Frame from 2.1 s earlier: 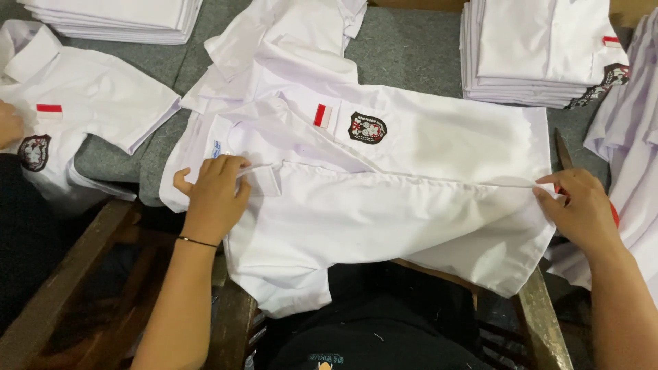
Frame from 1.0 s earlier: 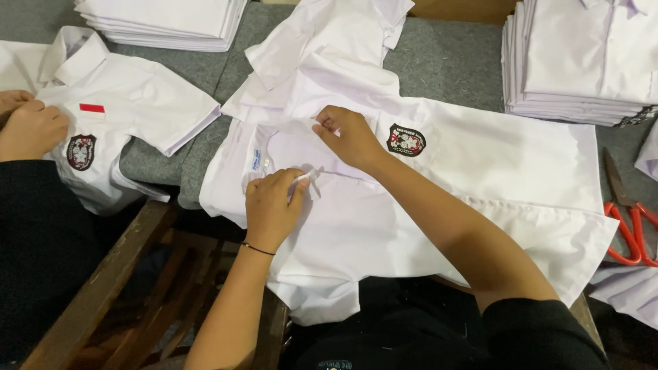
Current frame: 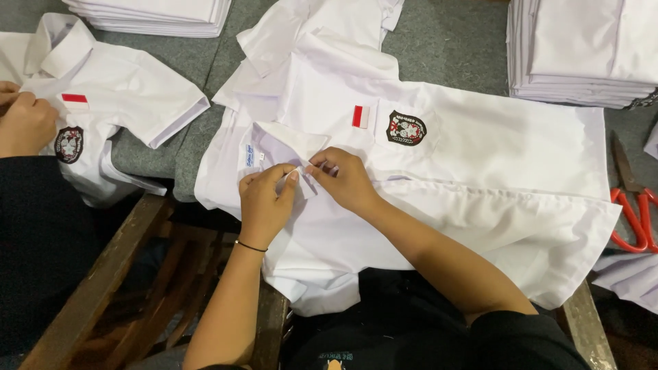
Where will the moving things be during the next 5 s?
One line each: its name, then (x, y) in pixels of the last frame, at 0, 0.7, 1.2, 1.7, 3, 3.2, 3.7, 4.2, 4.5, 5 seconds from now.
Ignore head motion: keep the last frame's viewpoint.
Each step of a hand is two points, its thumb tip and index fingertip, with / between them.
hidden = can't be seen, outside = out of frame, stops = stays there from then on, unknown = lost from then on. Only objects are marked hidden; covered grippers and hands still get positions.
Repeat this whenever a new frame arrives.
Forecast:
left hand: (295, 175)/(296, 173) (305, 180)/(299, 174) (305, 180)/(301, 174) (304, 177)/(301, 175) (305, 175)/(303, 177) (302, 175)/(301, 178) (305, 178)/(304, 177) (301, 176)/(305, 180) (298, 174)/(289, 159) (304, 179)/(308, 171)
right hand: (309, 168)/(312, 164) (309, 167)/(311, 167) (309, 173)/(308, 173) (313, 173)/(310, 173) (308, 182)/(309, 177) (309, 177)/(308, 175) (311, 178)/(311, 178) (309, 180)/(311, 176) (310, 179)/(310, 174) (315, 179)/(313, 178)

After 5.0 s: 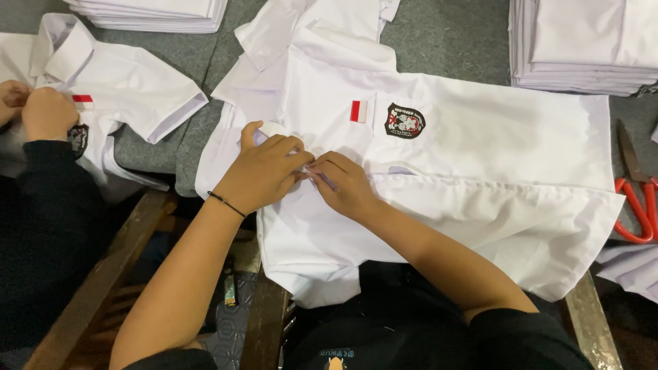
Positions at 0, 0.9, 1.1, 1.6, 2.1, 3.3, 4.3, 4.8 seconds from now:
left hand: (301, 173)/(304, 164) (302, 162)/(296, 160) (308, 165)/(297, 159) (308, 180)/(316, 158) (306, 183)/(317, 144) (298, 163)/(297, 164) (304, 159)/(306, 163) (302, 154)/(306, 155)

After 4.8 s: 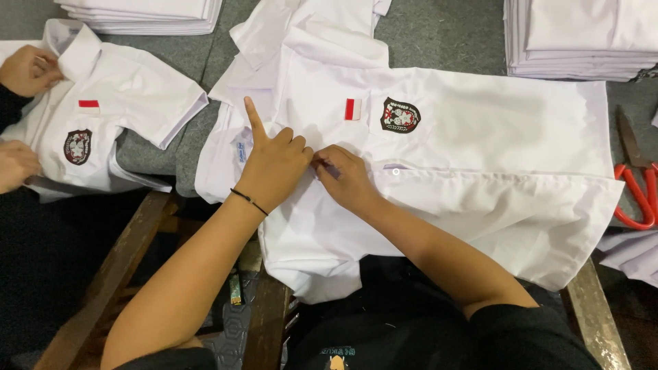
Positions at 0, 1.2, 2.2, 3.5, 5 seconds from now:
left hand: (297, 151)/(301, 152) (306, 157)/(304, 160) (298, 167)/(302, 162) (304, 159)/(301, 163) (301, 166)/(301, 164)
right hand: (317, 165)/(315, 160) (314, 165)/(312, 159) (316, 169)/(314, 169) (317, 166)/(314, 165) (323, 179)/(322, 172)

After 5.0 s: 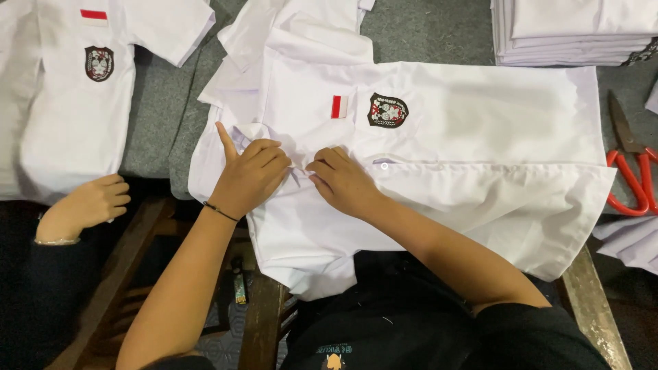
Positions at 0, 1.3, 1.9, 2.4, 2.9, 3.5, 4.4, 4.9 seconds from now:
left hand: (289, 164)/(289, 163) (268, 172)/(261, 175) (281, 175)/(279, 167) (325, 184)/(324, 181) (326, 180)/(323, 174) (327, 166)/(319, 160) (321, 163)/(322, 170) (318, 165)/(322, 176)
right hand: (311, 176)/(310, 170) (406, 165)/(407, 159) (410, 172)/(415, 171) (331, 171)/(330, 159) (341, 163)/(338, 161) (341, 160)/(337, 155) (339, 163)/(338, 163) (338, 162)/(334, 162)

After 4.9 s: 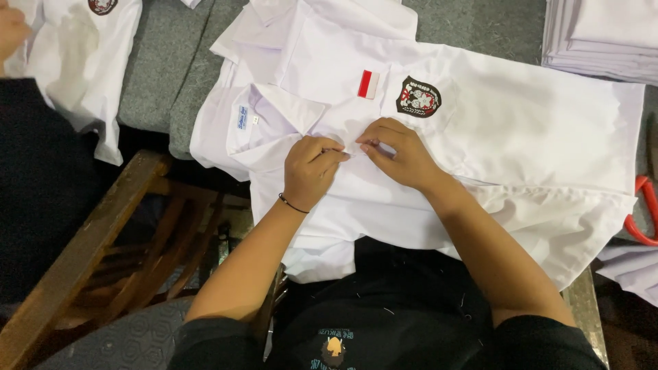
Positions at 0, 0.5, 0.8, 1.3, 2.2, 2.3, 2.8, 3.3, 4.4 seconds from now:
white short-sleeved uniform shirt: (414, 161) (415, 162) (414, 162) (416, 163) (374, 162) (352, 170) (302, 192) (362, 174) (407, 169)
red-handled scissors: (648, 190) (648, 190) (648, 190) (648, 190) (648, 190) (648, 190) (508, 84) (440, 136) (424, 170)
left hand: (340, 146)/(343, 159) (341, 147)/(343, 160) (340, 147)/(342, 159) (340, 147)/(342, 159) (312, 161)/(310, 158) (291, 172)/(288, 171) (242, 209)/(241, 210) (300, 172)/(299, 173) (342, 146)/(344, 153)
right hand: (363, 147)/(359, 146) (355, 148)/(356, 145) (354, 149)/(358, 149) (366, 141)/(368, 140) (563, 145)/(565, 140) (568, 138)/(582, 129) (510, 100)/(522, 82) (431, 164)/(449, 120) (428, 189)/(437, 161)

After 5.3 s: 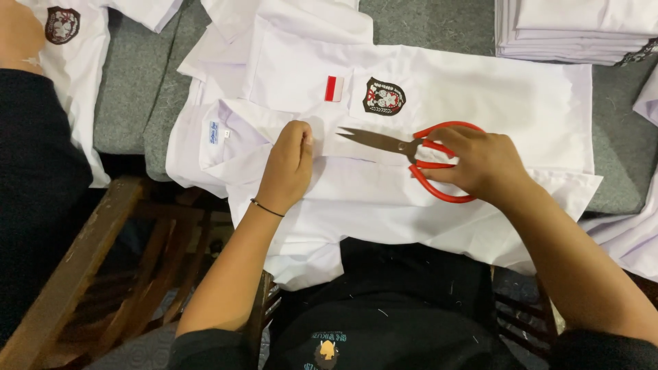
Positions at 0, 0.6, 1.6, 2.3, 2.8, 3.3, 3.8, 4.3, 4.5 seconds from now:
red-handled scissors: (413, 151) (626, 143) (611, 149) stops
left hand: (304, 137)/(309, 145) (313, 161)/(311, 157) (320, 161)/(318, 144) (309, 164)/(300, 181) (313, 149)/(311, 151) (311, 149)/(310, 154) (312, 150)/(313, 135) (314, 148)/(306, 133) (316, 149)/(307, 134)
right hand: (425, 170)/(433, 139) (599, 145)/(639, 148) (476, 142)/(478, 136) (327, 161)/(327, 152) (340, 142)/(339, 148) (335, 148)/(332, 152) (332, 149)/(329, 148) (327, 151)/(329, 152) (325, 151)/(329, 151)

